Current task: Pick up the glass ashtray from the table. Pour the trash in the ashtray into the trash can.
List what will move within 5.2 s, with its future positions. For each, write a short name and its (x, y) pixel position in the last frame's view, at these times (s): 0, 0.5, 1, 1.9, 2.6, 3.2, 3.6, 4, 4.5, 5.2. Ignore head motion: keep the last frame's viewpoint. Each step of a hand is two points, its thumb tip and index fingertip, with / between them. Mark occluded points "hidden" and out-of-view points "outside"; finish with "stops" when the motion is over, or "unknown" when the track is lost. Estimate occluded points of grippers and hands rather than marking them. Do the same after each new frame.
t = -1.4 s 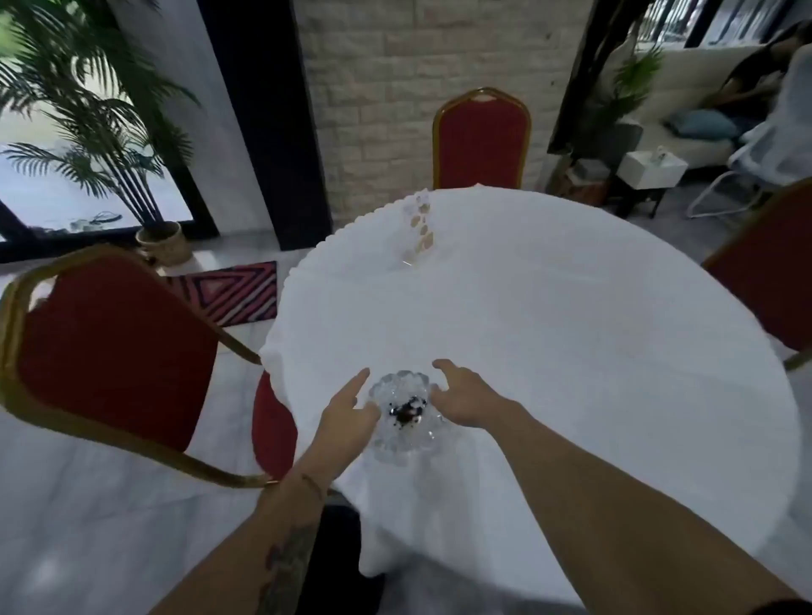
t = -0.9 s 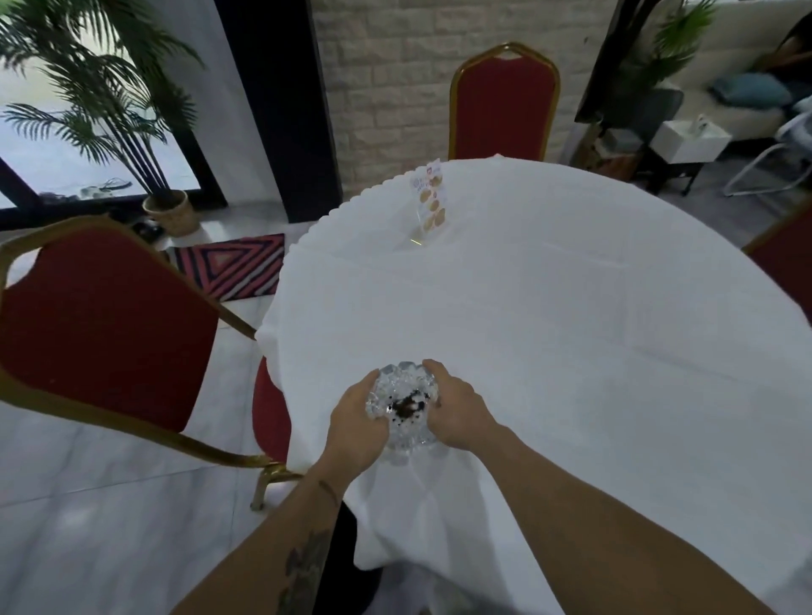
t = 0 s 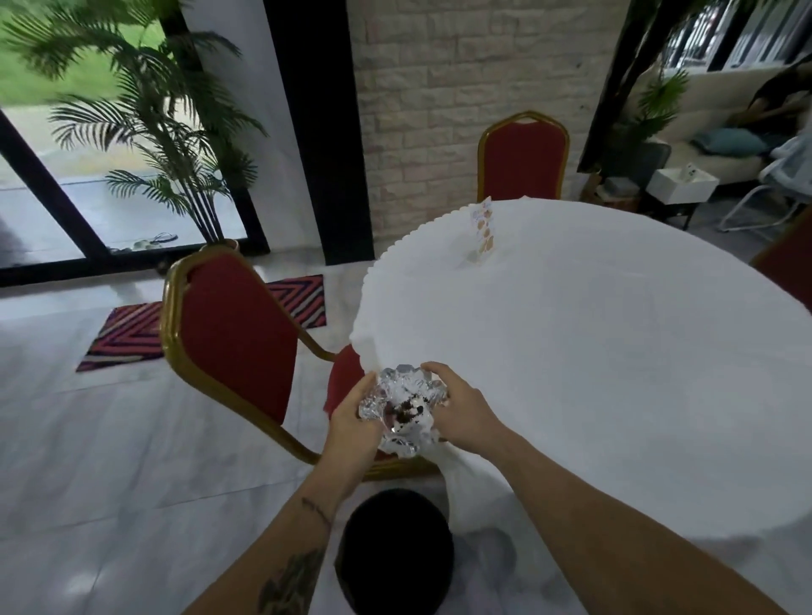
clear glass ashtray: (405, 408) (313, 501) (351, 530) (379, 531) (380, 540) (381, 544) (379, 544) (380, 539) stops
left hand: (379, 429)/(380, 377) (279, 512)/(295, 458) (337, 531)/(337, 496) (362, 531)/(363, 504) (369, 550)/(374, 532) (367, 552)/(374, 527) (355, 545)/(372, 524) (357, 541)/(372, 521) (356, 533)/(370, 520) (365, 535)/(371, 525)
right hand: (443, 406)/(421, 369) (353, 490)/(338, 448) (376, 519)/(377, 476) (399, 538)/(387, 519) (399, 548)/(386, 524) (407, 545)/(385, 521) (406, 544)/(382, 520) (407, 538)/(382, 516) (404, 537)/(381, 515) (403, 528)/(393, 509)

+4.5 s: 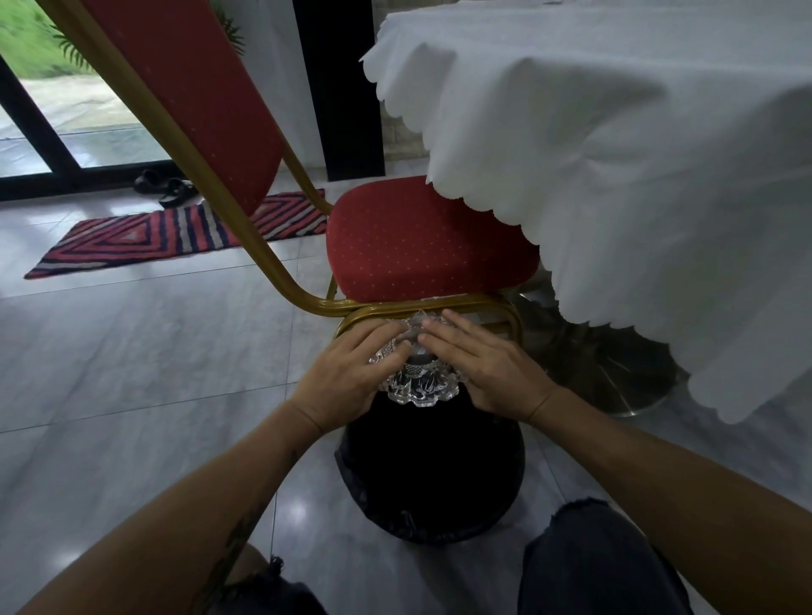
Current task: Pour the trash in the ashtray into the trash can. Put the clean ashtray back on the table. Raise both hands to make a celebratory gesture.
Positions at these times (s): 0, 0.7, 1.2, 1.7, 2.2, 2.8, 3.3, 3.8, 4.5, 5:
clear glass ashtray: (420, 368) (422, 384) (383, 308) outside outside outside outside outside stops
left hand: (380, 365)/(404, 342) (393, 376)/(402, 366) (337, 278)/(347, 233) outside outside outside outside outside outside unknown
right hand: (465, 364)/(424, 329) (455, 375)/(439, 344) (436, 292)/(415, 252) outside outside outside outside outside unknown

